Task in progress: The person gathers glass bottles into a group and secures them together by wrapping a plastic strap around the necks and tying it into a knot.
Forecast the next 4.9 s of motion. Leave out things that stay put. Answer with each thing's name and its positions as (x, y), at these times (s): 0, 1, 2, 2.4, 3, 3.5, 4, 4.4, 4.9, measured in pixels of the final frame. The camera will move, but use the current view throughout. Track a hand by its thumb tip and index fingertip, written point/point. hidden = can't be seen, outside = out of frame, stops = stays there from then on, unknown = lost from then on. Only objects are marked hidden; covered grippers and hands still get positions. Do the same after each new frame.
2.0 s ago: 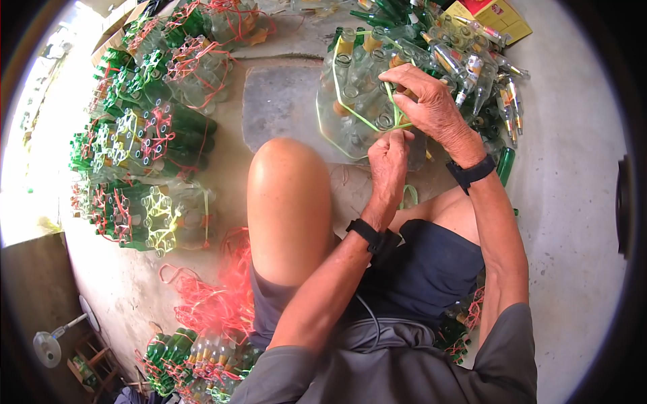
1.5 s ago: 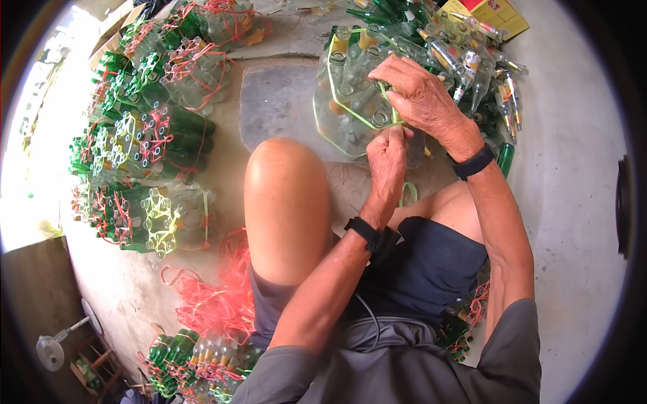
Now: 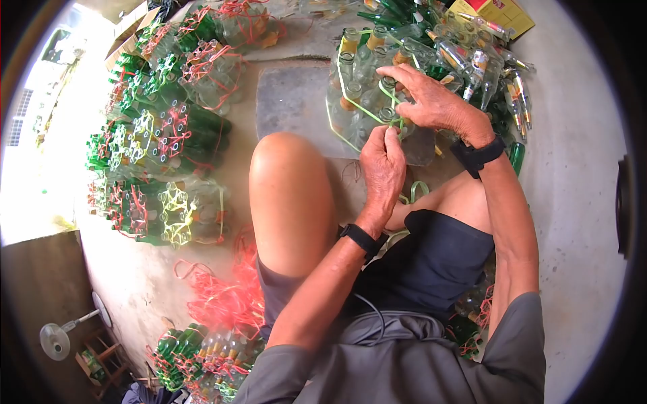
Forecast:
left hand: (391, 127)/(397, 129) (391, 130)/(391, 132) (390, 95)/(382, 98) (376, 88)/(369, 93) (366, 101)/(362, 100) (363, 106)/(361, 102) (368, 115)/(366, 111) (367, 117)/(365, 115) (367, 114)/(367, 117)
right hand: (404, 99)/(382, 69) (402, 115)/(384, 71) (401, 114)/(383, 75) (400, 108)/(382, 75) (398, 111)/(381, 75) (399, 110)/(381, 74) (398, 114)/(382, 75) (399, 114)/(382, 76) (396, 110)/(381, 76)

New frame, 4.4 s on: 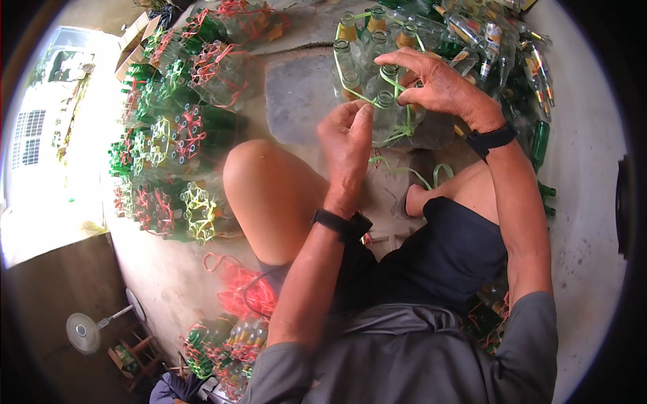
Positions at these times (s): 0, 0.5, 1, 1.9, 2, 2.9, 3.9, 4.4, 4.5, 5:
light green plastic strap: (387, 101) (384, 100) (380, 102) (379, 99) (381, 98) (385, 88) (385, 88) (384, 89) (383, 88) (373, 87)
left hand: (368, 105)/(366, 103) (369, 102)/(370, 104) (368, 98)/(370, 101) (365, 93)/(370, 106) (366, 94)/(371, 106) (371, 89)/(372, 103) (372, 90)/(378, 105) (365, 91)/(369, 103) (363, 92)/(368, 99) (352, 92)/(352, 95)
right hand: (403, 99)/(380, 59) (400, 94)/(378, 60) (385, 83)/(372, 85) (395, 78)/(389, 75) (391, 79)/(393, 77) (408, 57)/(411, 50) (389, 51)/(398, 58) (396, 55)/(396, 61) (396, 54)/(391, 54) (380, 85)/(386, 64)

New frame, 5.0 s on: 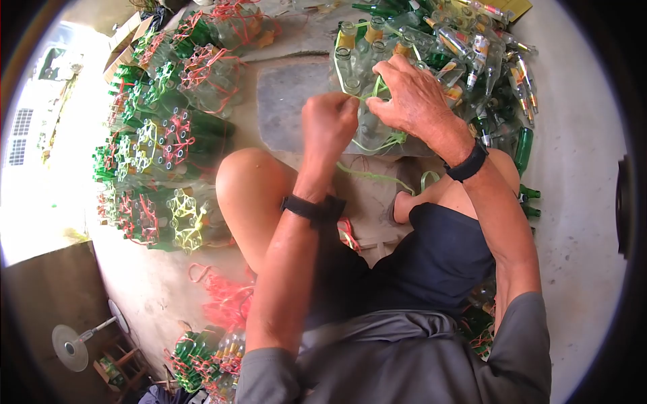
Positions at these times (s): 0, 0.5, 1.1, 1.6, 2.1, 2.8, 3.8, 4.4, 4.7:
left hand: (352, 99)/(351, 103) (345, 91)/(345, 98) (357, 64)/(349, 65) (342, 72)/(337, 71) (339, 76)/(338, 81) (340, 81)/(343, 81) (341, 78)/(340, 85) (341, 75)/(341, 84) (347, 71)/(349, 81)
right hand: (379, 93)/(385, 73) (376, 92)/(386, 78) (375, 90)/(385, 77) (378, 90)/(387, 77) (384, 96)/(394, 64) (382, 101)/(391, 64) (366, 82)/(344, 83) (372, 75)/(365, 71) (376, 72)/(380, 65)

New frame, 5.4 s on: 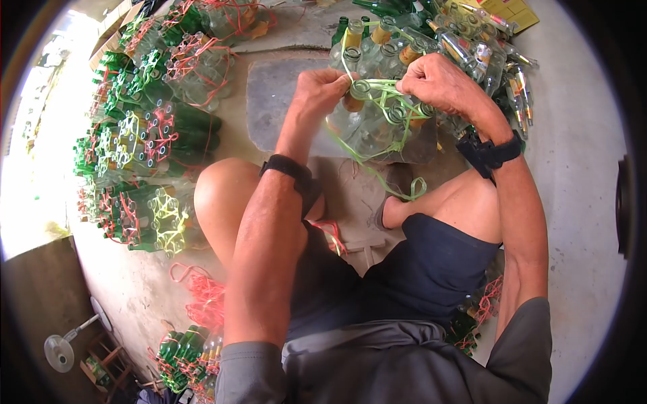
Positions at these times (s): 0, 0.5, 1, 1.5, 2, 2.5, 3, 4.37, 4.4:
left hand: (360, 71)/(359, 85) (355, 75)/(358, 88) (353, 76)/(356, 88) (350, 76)/(350, 85) (346, 76)/(343, 75) (343, 71)/(339, 46) (339, 66)/(345, 39) (339, 72)/(340, 51) (339, 73)/(340, 52)
right hand: (402, 82)/(429, 91) (411, 71)/(430, 89) (419, 77)/(424, 91) (414, 80)/(413, 89) (393, 97)/(415, 94) (394, 106)/(415, 102) (393, 113)/(411, 105) (427, 106)/(423, 88) (427, 104)/(422, 86)

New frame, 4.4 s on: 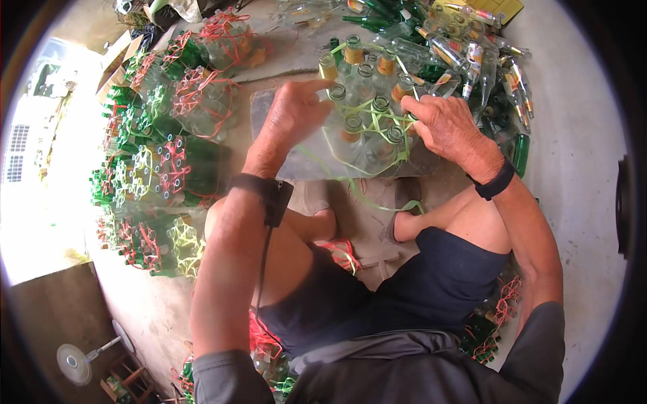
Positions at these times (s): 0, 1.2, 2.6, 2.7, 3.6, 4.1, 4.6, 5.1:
light green plastic strap: (365, 110) (373, 115) (378, 124) (377, 123) (380, 119) (376, 119) (374, 118) (369, 121)
left hand: (329, 102)/(328, 81) (348, 123)/(343, 104) (360, 129)/(357, 110) (360, 128)/(357, 111) (375, 101)/(367, 98) (369, 97)/(361, 90) (352, 99)/(346, 94) (340, 112)/(334, 119)
right hand: (418, 120)/(410, 102) (413, 122)/(419, 105) (398, 124)/(402, 115) (390, 126)/(395, 103) (394, 120)/(395, 99) (387, 127)/(390, 94) (390, 127)/(393, 89) (386, 125)/(389, 94)

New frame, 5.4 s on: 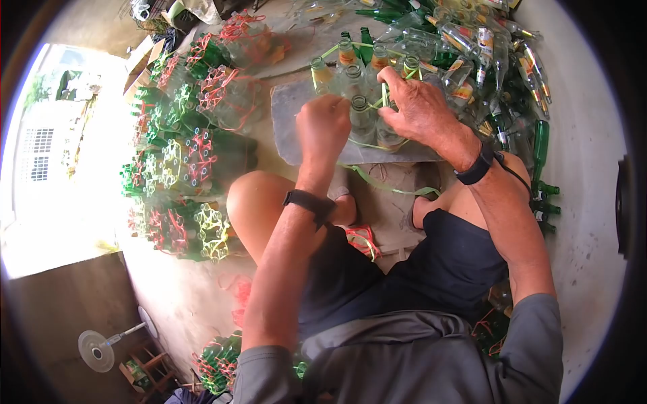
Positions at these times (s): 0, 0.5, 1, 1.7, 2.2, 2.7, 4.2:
light green plastic strap: (371, 104) (365, 107) (355, 109) (352, 109) (354, 108) (355, 97) (354, 91)
left hand: (345, 98)/(339, 100) (343, 112)/(342, 111) (344, 107)/(346, 107) (342, 103)/(346, 117) (339, 102)/(343, 115) (341, 100)/(345, 114) (341, 102)/(348, 109)
right hand: (386, 105)/(385, 78) (385, 104)/(385, 81) (379, 89)/(366, 81) (379, 101)/(351, 105) (373, 99)/(348, 100) (370, 73)/(371, 72) (355, 56)/(358, 59)

